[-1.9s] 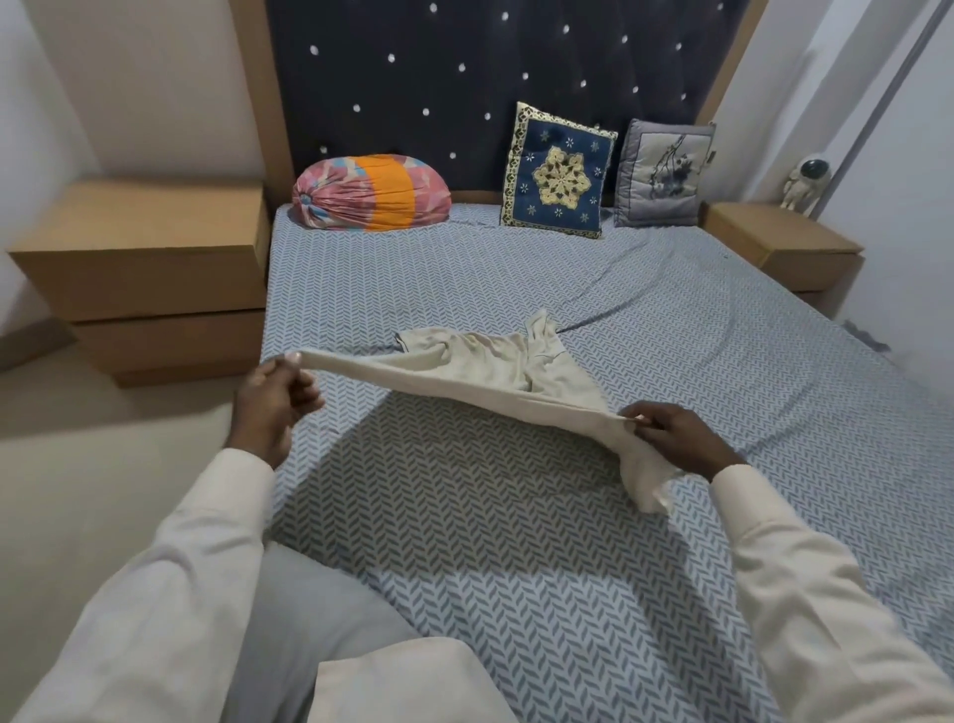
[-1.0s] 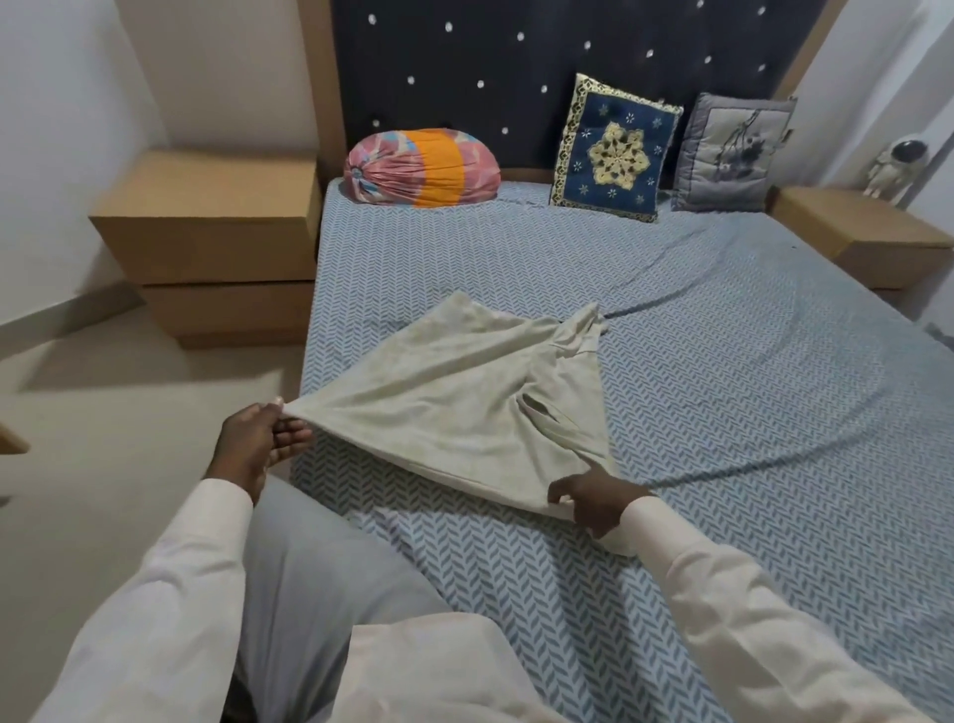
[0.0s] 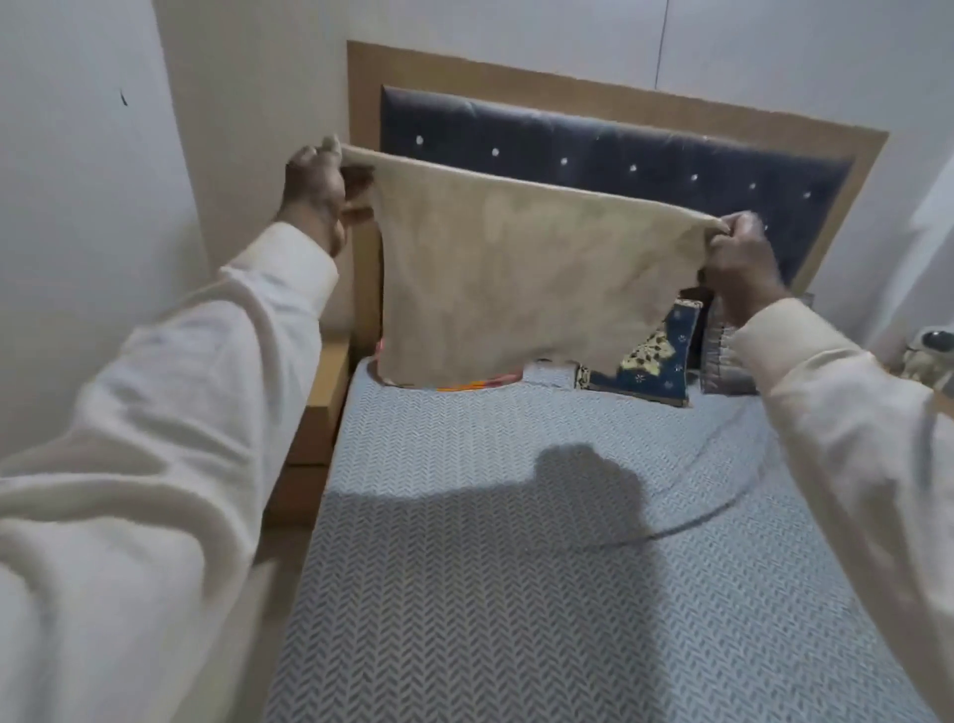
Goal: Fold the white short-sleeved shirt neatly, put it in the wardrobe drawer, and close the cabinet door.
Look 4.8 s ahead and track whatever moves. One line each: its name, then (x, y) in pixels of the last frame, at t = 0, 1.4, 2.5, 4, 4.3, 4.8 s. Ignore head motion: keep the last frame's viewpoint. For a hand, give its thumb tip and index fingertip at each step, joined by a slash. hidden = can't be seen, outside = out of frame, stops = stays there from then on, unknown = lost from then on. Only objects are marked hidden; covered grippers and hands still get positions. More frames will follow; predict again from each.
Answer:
white short-sleeved shirt: (522, 276) (491, 631) (504, 659) (524, 674) (515, 651) (511, 607)
left hand: (327, 145)/(351, 156) outside outside outside outside/(510, 690) outside/(538, 616)
right hand: (705, 244)/(701, 236) outside outside outside outside (721, 634)/(731, 634)

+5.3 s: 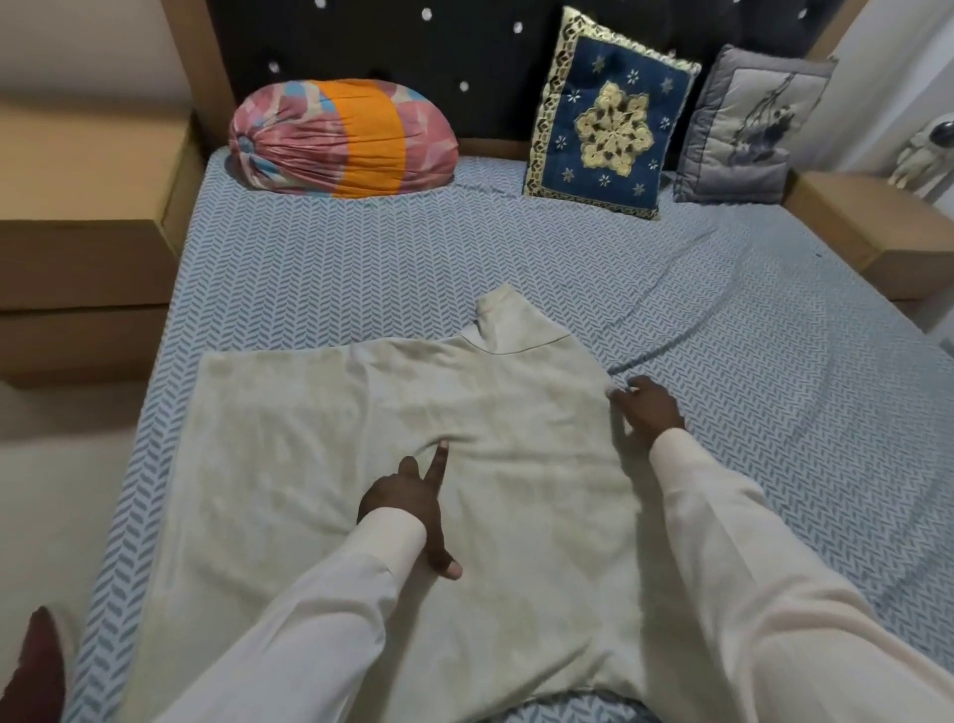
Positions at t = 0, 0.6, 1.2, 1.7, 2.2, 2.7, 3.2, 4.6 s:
white short-sleeved shirt: (425, 492) (410, 501) (381, 497) (397, 509) (436, 540) (419, 580) (432, 570) (436, 502)
left hand: (456, 575)/(443, 436) (343, 400)/(357, 380) (201, 367)/(196, 353) (203, 516)/(140, 492) outside outside outside/(251, 632) (445, 612)/(431, 465)
right hand: (611, 393)/(622, 390) (473, 352)/(461, 331) (467, 333)/(480, 308) (447, 483)/(454, 461) (557, 721)/(548, 663) outside (773, 707)/(764, 689) (671, 474)/(697, 479)

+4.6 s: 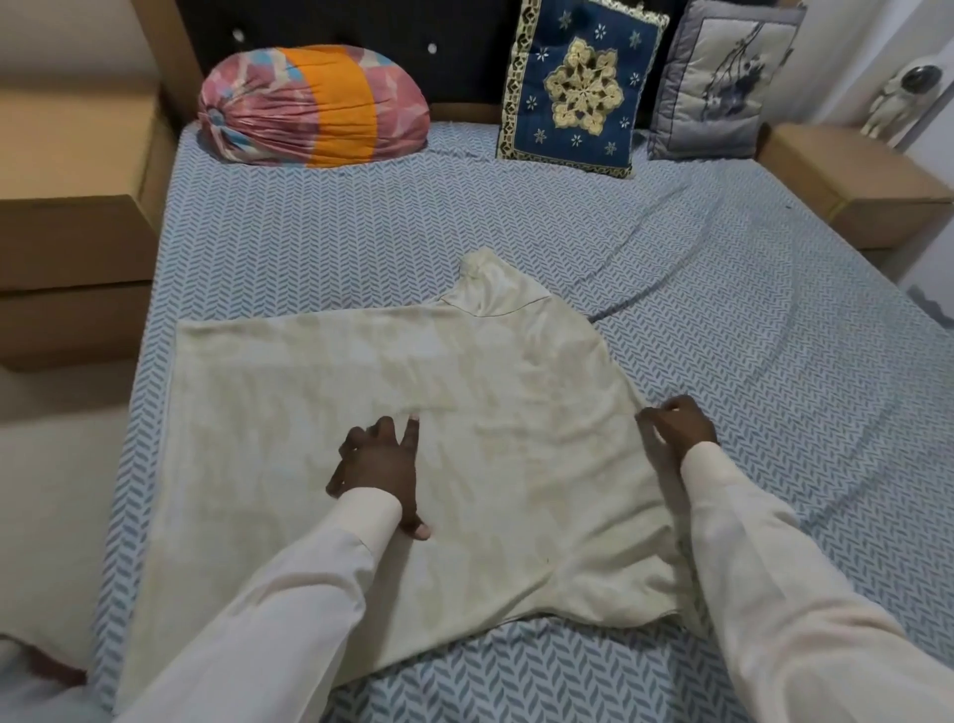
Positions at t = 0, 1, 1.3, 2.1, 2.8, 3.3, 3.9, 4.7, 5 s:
white short-sleeved shirt: (417, 447) (401, 506) (413, 511) (394, 463) (392, 435) (390, 435) (392, 430) (365, 433) (369, 439)
left hand: (427, 539)/(410, 412) outside/(229, 666) outside/(197, 683) (162, 580)/(152, 587) (190, 495)/(144, 466) (411, 600)/(391, 507) (417, 582)/(399, 504) (210, 347)/(219, 301) (199, 344)/(193, 323)
right hand: (635, 413)/(660, 417) (721, 632)/(753, 595) (549, 647)/(542, 623) (539, 492)/(532, 488) (495, 485)/(518, 456) (594, 365)/(592, 354) (652, 446)/(656, 432) (457, 313)/(447, 285) (478, 314)/(488, 299)

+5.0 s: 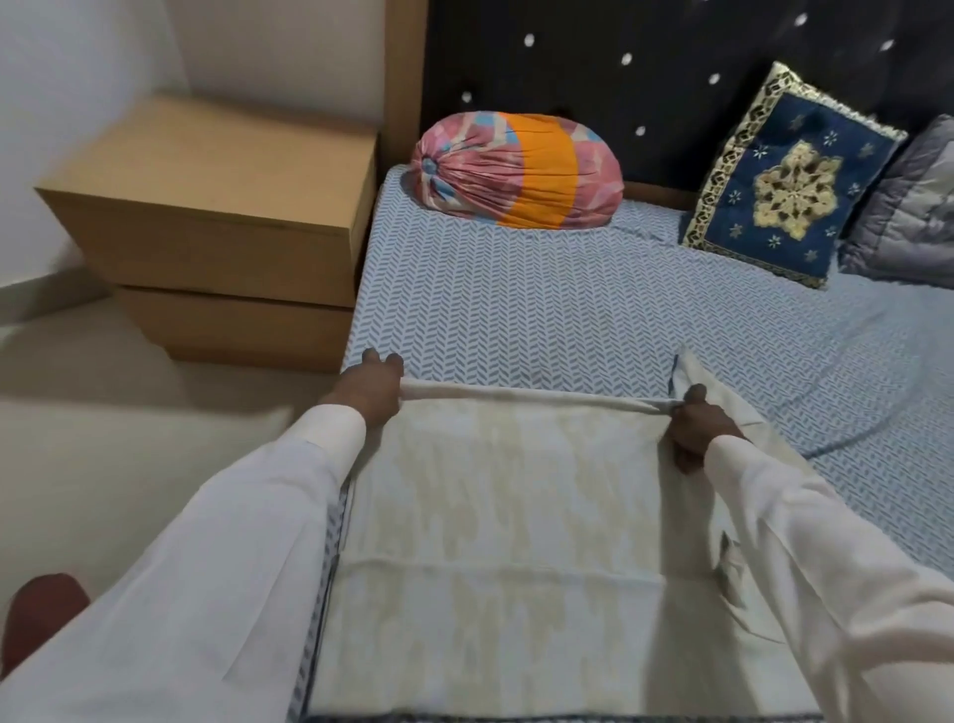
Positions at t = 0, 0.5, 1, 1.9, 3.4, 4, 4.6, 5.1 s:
white short-sleeved shirt: (544, 544) (612, 591) (620, 599) (597, 589) (604, 584) (606, 589) (579, 568) (609, 588)
left hand: (394, 396)/(391, 371) (346, 525)/(366, 521) (551, 622)/(514, 522) (592, 652)/(530, 535) (496, 541)/(465, 470) (484, 565)/(462, 498) (439, 494)/(413, 458) (426, 516)/(408, 469)
right hand: (681, 422)/(691, 405) (750, 554)/(748, 541) (677, 527)/(692, 495) (821, 524)/(833, 534) (783, 533)/(820, 531) (825, 563)/(833, 537) (776, 499)/(787, 468) (802, 591)/(825, 573)

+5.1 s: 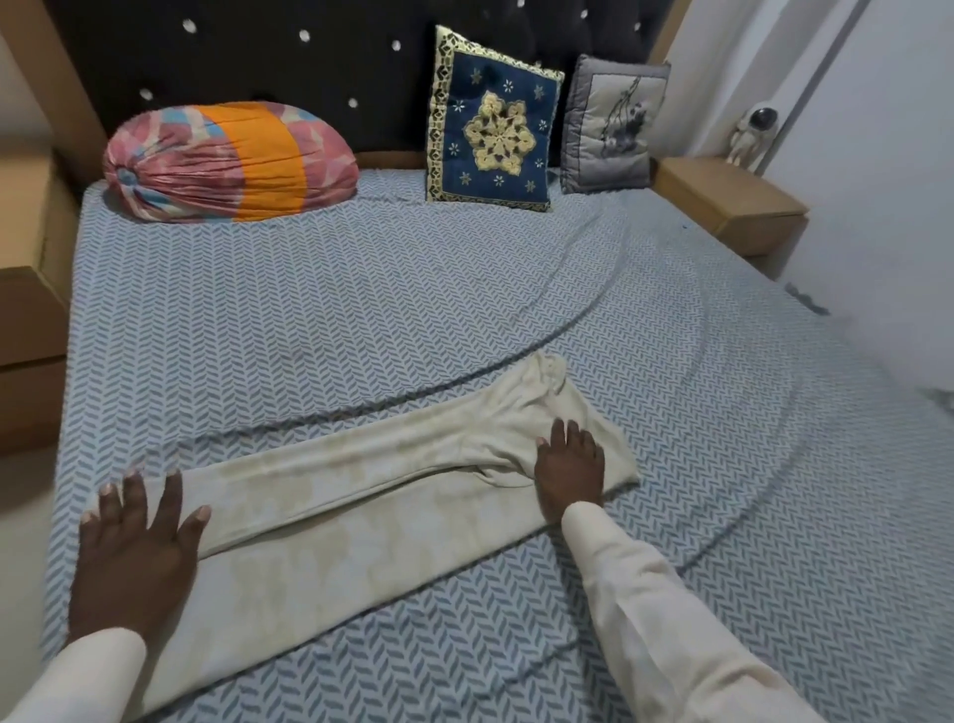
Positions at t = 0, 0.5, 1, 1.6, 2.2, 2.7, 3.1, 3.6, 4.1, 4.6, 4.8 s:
white short-sleeved shirt: (395, 504) (396, 508) (397, 506) (370, 510) (382, 500) stops
left hand: (196, 516)/(169, 482) (224, 548)/(204, 502) (189, 536)/(174, 532) (144, 486)/(149, 487) (233, 522)/(209, 492) (222, 532)/(197, 494) (221, 528)/(187, 487) (223, 527)/(197, 480) stops
right hand: (542, 444)/(559, 425) (546, 409)/(558, 377) (485, 414)/(485, 390) (449, 409)/(449, 406) (472, 414)/(485, 408) (502, 395)/(517, 383) (482, 371)/(482, 367) (546, 408)/(567, 398) (582, 442)/(584, 439) (559, 415)/(551, 380) (544, 407)/(541, 388)

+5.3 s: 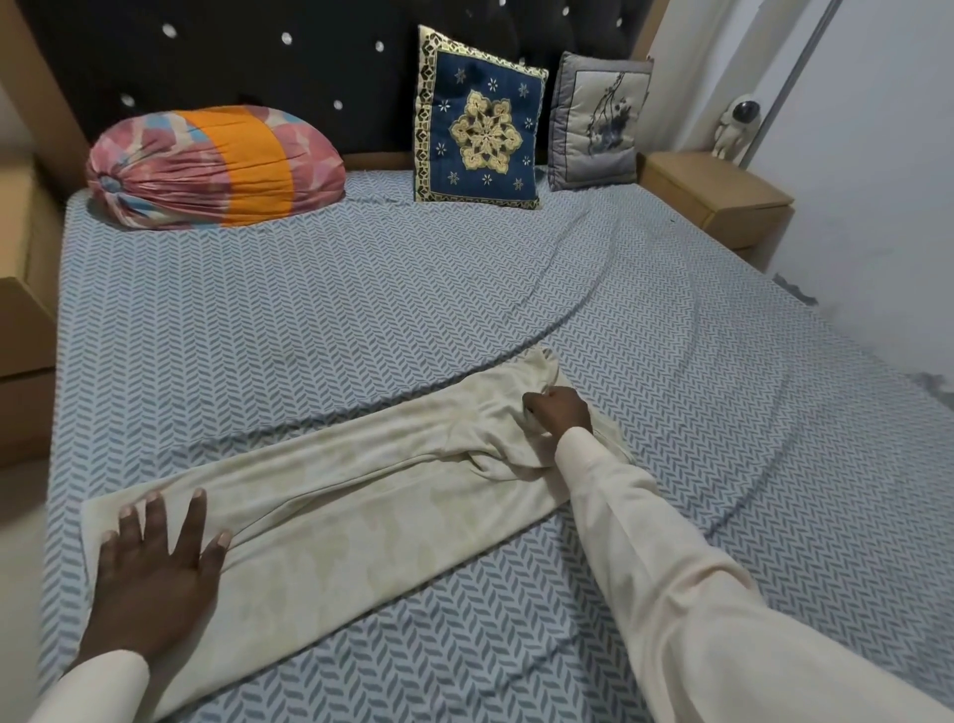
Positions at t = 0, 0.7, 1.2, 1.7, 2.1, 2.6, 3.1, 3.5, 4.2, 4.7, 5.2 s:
white short-sleeved shirt: (376, 492) (375, 493) (390, 492) (382, 499) (385, 502) (400, 502) (415, 491) (414, 488) (254, 630) (318, 587) (385, 551)
left hand: (220, 538)/(190, 499) (222, 534)/(190, 502) (223, 536)/(195, 501) (202, 538)/(174, 500) (134, 672)/(99, 696) (199, 643)/(195, 607) (235, 629)/(189, 617) (249, 615)/(216, 617) outside outside/(215, 673) outside/(306, 643)
right hand: (526, 406)/(533, 413) (526, 394)/(541, 389) (519, 376)/(545, 362) (405, 430)/(412, 408) (113, 570)/(155, 531) (210, 495)/(211, 492) (250, 489)/(261, 474) (194, 525)/(237, 480) outside (319, 556)/(302, 472) (455, 494)/(442, 434)

